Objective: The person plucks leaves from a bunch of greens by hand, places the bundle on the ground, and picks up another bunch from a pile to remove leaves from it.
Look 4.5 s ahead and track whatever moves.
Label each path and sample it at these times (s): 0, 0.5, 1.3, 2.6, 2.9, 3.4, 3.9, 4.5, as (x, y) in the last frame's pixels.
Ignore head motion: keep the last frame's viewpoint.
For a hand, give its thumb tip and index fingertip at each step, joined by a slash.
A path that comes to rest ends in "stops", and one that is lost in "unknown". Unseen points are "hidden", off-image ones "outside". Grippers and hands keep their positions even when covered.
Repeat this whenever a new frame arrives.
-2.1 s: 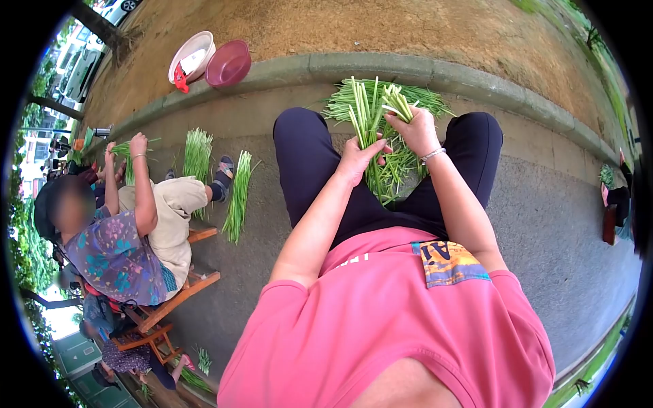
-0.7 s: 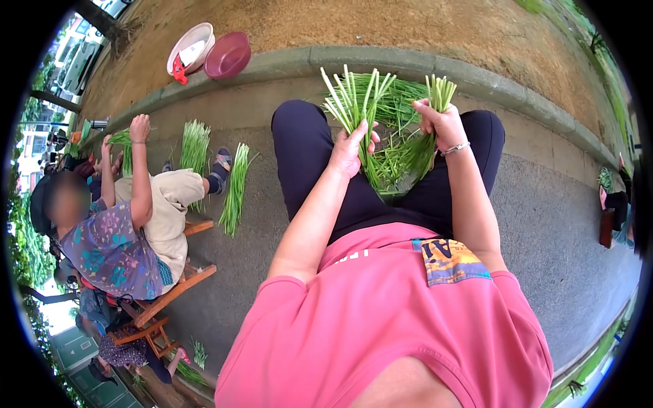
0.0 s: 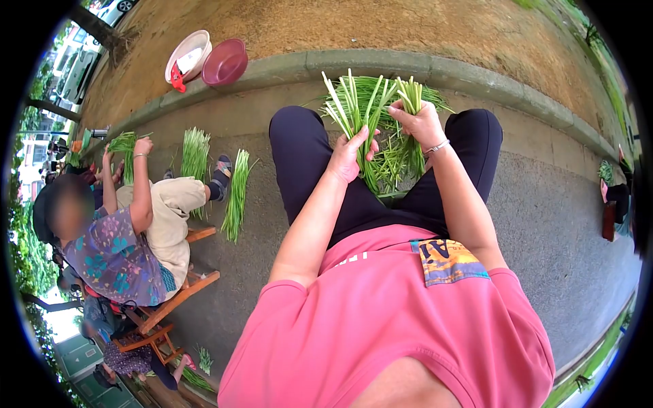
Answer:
thick bunch of green chives: (413, 124) (420, 130) (415, 131) (408, 129) (430, 132) (416, 126) (398, 129) (405, 131)
thin bunch of green chives: (360, 129) (358, 130) (355, 129) (353, 131) (356, 130) (363, 128) (374, 132) (364, 126)
left hand: (365, 127)/(372, 128) (363, 127)/(371, 130) (362, 127)/(368, 128) (363, 127)/(374, 130) (368, 129)/(378, 136) (375, 132)/(382, 142) (383, 129)/(392, 140) (373, 125)/(386, 130)
right hand: (391, 110)/(392, 108) (400, 115)/(403, 117) (393, 125)/(395, 126) (412, 99)/(404, 104) (428, 93)/(426, 98) (406, 96)/(405, 103) (379, 112)/(383, 109) (395, 107)/(392, 108)

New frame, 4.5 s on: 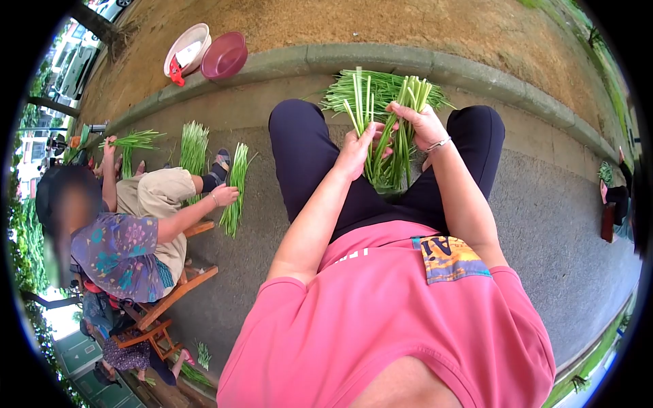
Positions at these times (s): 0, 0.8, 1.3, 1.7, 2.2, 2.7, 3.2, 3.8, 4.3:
thick bunch of green chives: (405, 131) (395, 142) (392, 148) (392, 149) (413, 140) (452, 121) (399, 139) (394, 143) (392, 136)
thin bunch of green chives: (364, 124) (360, 132) (355, 130) (355, 136) (334, 140) (350, 126) (357, 133) (355, 136) (369, 132)
left hand: (373, 124)/(386, 128) (381, 137)/(381, 133) (376, 137)/(375, 138) (375, 148)/(374, 149) (357, 152)/(356, 153) (369, 137)/(364, 139) (373, 133)/(366, 116) (367, 130)/(379, 124) (377, 136)/(379, 128)
right hand: (395, 106)/(392, 107) (390, 120)/(384, 119) (383, 126)/(375, 130) (386, 124)/(379, 128) (414, 112)/(406, 115) (459, 89)/(454, 90) (390, 120)/(389, 122) (383, 127)/(382, 126) (383, 113)/(383, 111)

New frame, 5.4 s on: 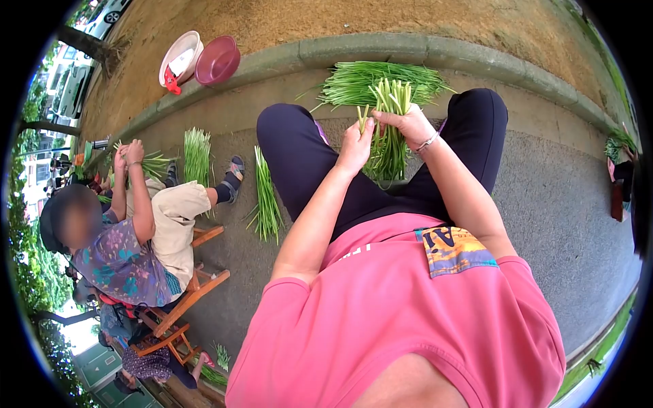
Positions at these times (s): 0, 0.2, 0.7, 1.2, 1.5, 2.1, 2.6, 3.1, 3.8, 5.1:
thick bunch of green chives: (390, 129) (395, 126) (388, 127) (383, 129) (383, 119) (358, 106) (338, 114) (335, 125) (337, 126) (343, 130)
left hand: (370, 120)/(375, 130) (367, 114)/(373, 109) (368, 122)/(374, 99) (381, 138)/(390, 115) (395, 129)/(392, 97) (362, 91)/(369, 79) (325, 97)/(331, 82) (332, 112)/(333, 98) (345, 114)/(346, 107) (352, 122)/(350, 118)
right hand: (377, 114)/(379, 111) (383, 111)/(383, 107) (373, 118)/(367, 111) (369, 123)/(363, 115) (367, 112)/(359, 101) (323, 94)/(331, 69) (370, 110)/(375, 103) (368, 117)/(370, 111) (379, 88)/(379, 94) (379, 117)/(380, 111)

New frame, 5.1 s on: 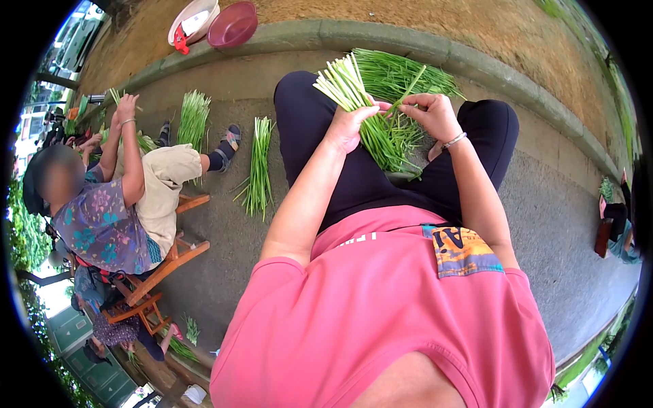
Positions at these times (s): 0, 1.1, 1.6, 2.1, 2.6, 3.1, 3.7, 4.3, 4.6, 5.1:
left hand: (377, 107)/(375, 103) (388, 115)/(386, 110) (382, 107)/(381, 105) (389, 113)/(389, 109) (392, 118)/(391, 113) (394, 117)/(394, 111) (395, 123)/(394, 117) (395, 124)/(396, 119) (396, 122)/(394, 117) (394, 121)/(390, 114)
right hand: (405, 108)/(406, 103) (411, 111)/(408, 108) (436, 111)/(432, 108) (402, 105)/(399, 106) (402, 107)/(399, 106) (404, 105)/(405, 103) (411, 103)/(413, 99) (431, 102)/(434, 103) (425, 120)/(430, 121) (415, 118)/(414, 113)

